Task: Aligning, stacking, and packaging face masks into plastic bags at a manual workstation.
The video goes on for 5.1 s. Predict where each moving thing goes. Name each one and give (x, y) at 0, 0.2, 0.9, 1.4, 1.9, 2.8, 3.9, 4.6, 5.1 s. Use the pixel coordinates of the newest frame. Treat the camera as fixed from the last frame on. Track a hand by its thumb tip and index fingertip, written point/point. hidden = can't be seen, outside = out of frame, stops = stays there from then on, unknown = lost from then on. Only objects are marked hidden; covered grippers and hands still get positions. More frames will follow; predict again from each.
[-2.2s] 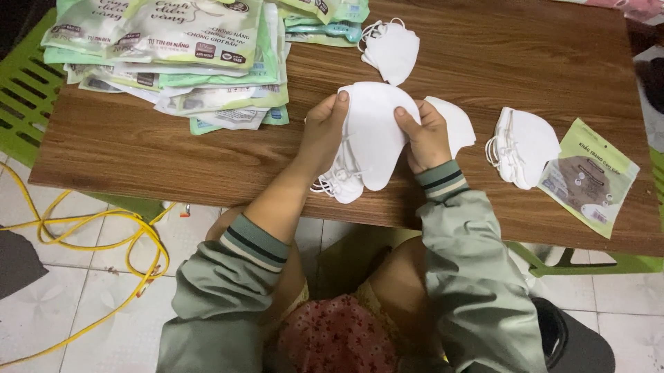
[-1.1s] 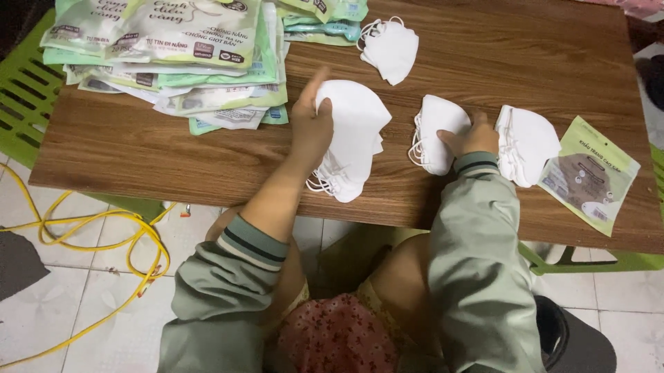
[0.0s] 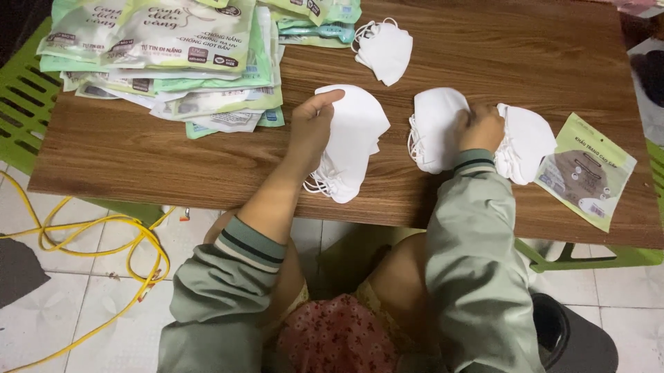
white folded mask: (440, 124) (445, 104) (355, 124) hidden hidden hidden hidden hidden hidden
white folded mask: hidden hidden (442, 127) (442, 127) (444, 126) (368, 124) hidden hidden hidden
left hand: (327, 105)/(343, 92) (334, 100)/(341, 91) (333, 94)/(340, 97) (331, 96)/(335, 100) (328, 98)/(329, 97) (329, 92)/(342, 92) (322, 110)/(318, 72) (322, 103)/(336, 88) (322, 107)/(337, 92)
right hand: (464, 112)/(471, 111) (476, 94)/(476, 92) (389, 110)/(385, 110) (444, 131)/(473, 121) (464, 112)/(475, 112) (387, 109)/(390, 110) (437, 135)/(466, 117) (442, 126)/(468, 108) (452, 117)/(460, 111)

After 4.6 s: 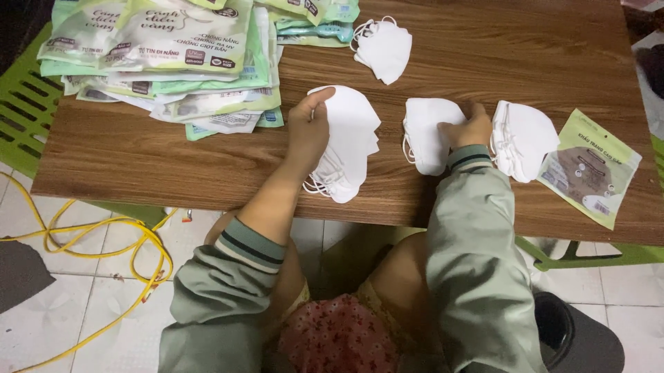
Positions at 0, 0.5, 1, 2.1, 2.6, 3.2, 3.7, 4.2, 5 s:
stack of white folded masks: (349, 122) (348, 124) (343, 123) (338, 115) (344, 118) (359, 122) (311, 85) (341, 112) (362, 123)
loose pile of white masks: (342, 174) (342, 174) (342, 174) (342, 174) (342, 174) (342, 174) (334, 165) (401, 133) (429, 138)
white folded mask: (431, 133) (427, 125) (394, 115) hidden hidden hidden hidden hidden hidden
white folded mask: hidden hidden hidden (423, 127) (406, 104) (363, 124) hidden hidden hidden
left hand: (320, 102)/(334, 88) (320, 106)/(335, 91) (330, 91)/(335, 89) (316, 94)/(329, 94) (315, 97)/(324, 92) (326, 93)/(336, 93) (261, 75)/(276, 70) (300, 83)/(307, 83) (338, 99)/(342, 95)
right hand: (442, 123)/(468, 105) (452, 115)/(460, 109) (421, 96)/(417, 97) (430, 128)/(448, 121) (417, 92)/(429, 87) (368, 113)/(379, 103) (315, 170)/(319, 130) (379, 165)/(372, 131) (430, 128)/(469, 102)

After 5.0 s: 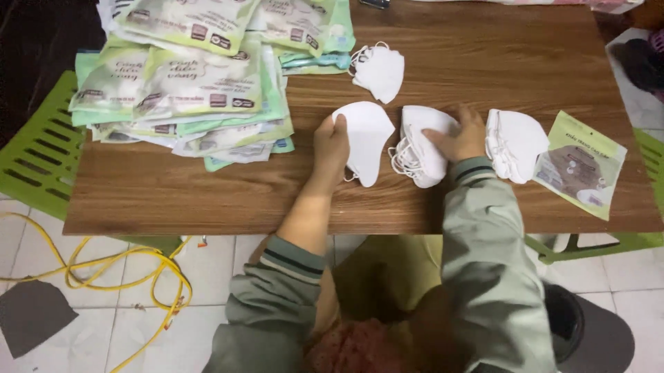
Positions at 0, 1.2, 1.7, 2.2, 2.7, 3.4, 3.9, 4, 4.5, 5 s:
stack of white folded masks: (365, 135) (377, 144) (358, 143) (356, 133) (355, 142) (354, 145) (363, 153) stops
white folded mask: hidden hidden (419, 143) (420, 144) (407, 151) (400, 141) (363, 154) hidden hidden hidden
left hand: (342, 116)/(345, 112) (355, 139)/(355, 125) (342, 130)/(344, 126) (345, 121)/(347, 116) (344, 128)/(345, 126) (341, 127)/(343, 129) (342, 130)/(344, 135) (340, 129)/(342, 134) stops
right hand: (424, 132)/(457, 105) (415, 135)/(441, 112) (420, 132)/(446, 117) (431, 125)/(441, 111) (416, 141)/(426, 132) (422, 118)/(428, 115) (383, 130)/(390, 126) (410, 121)/(417, 121) (412, 145)/(438, 130) (412, 148)/(432, 134)

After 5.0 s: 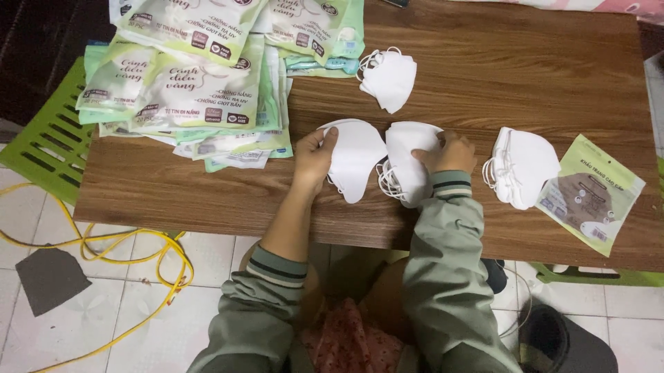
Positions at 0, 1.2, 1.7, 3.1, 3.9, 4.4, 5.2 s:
white folded mask: (414, 155) (367, 158) hidden hidden hidden hidden hidden
white folded mask: hidden hidden (412, 157) (429, 145) (360, 152) hidden hidden
white folded mask: hidden hidden hidden hidden (419, 154) (424, 152) (374, 154)
left hand: (332, 128)/(339, 132) (328, 124)/(343, 131) (328, 126)/(327, 110) (338, 143)/(345, 131) (335, 131)/(337, 133) stops
right hand: (415, 153)/(441, 138) (384, 135)/(387, 137) (397, 148)/(412, 128) (447, 131)/(457, 131) (432, 129)/(444, 124) (428, 149)/(454, 135) (396, 129)/(399, 134)

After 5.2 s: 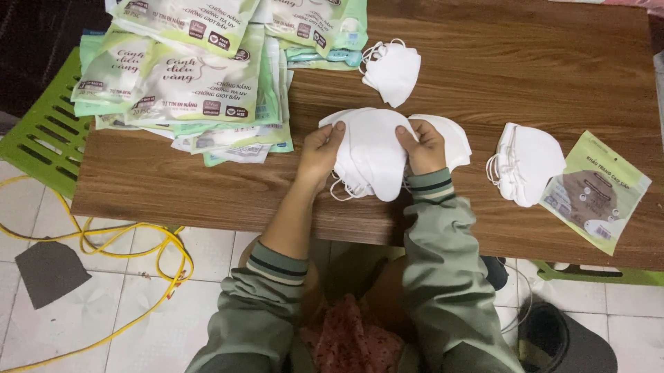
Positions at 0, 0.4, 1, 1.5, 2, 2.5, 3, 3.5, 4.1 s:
white folded mask: hidden hidden (423, 151) (427, 147) (375, 152) (388, 151) (367, 155) hidden hidden
white folded mask: hidden hidden hidden hidden hidden hidden hidden (422, 152) (429, 136)
left hand: (337, 124)/(346, 129) (347, 129)/(350, 133) (338, 126)/(341, 130) (335, 126)/(339, 130) (342, 126)/(347, 131) (337, 125)/(344, 131) (348, 127)/(347, 130) (339, 132)/(336, 128) (339, 140)/(345, 130)
right hand: (401, 124)/(404, 129) (390, 126)/(394, 132) (429, 147)/(460, 132) (447, 127)/(456, 122) (400, 127)/(404, 130) (405, 124)/(406, 127) (384, 131)/(388, 131) (422, 148)/(452, 133) (457, 120)/(464, 117)

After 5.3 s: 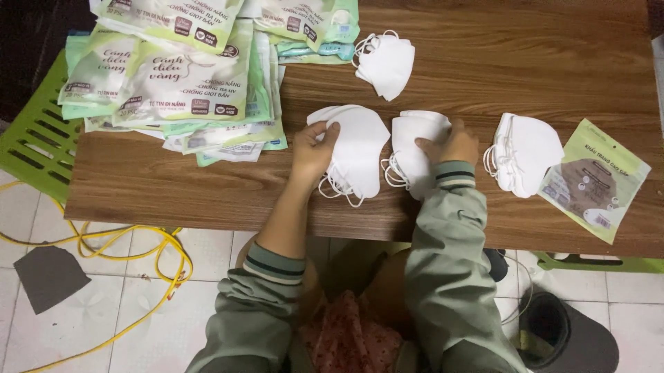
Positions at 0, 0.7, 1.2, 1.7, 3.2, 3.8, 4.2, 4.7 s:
stack of white folded masks: (356, 147) (349, 143) (357, 152) (358, 164) (361, 139) (359, 150) (357, 144) (356, 142)
white folded mask: (418, 147) (420, 128) (360, 153) hidden hidden hidden hidden hidden
left hand: (333, 123)/(339, 128) (329, 122)/(333, 126) (341, 127)/(336, 125) (338, 127)/(339, 119) (322, 99)/(342, 116) (343, 122)/(341, 123) (343, 111)/(354, 119) (335, 112)/(347, 119)
right hand: (421, 141)/(452, 122) (450, 111)/(454, 109) (379, 126)/(383, 121) (361, 155)/(364, 136) (374, 151)/(383, 132) (395, 139)/(393, 111) (391, 143)/(388, 117) (390, 140)/(390, 124)

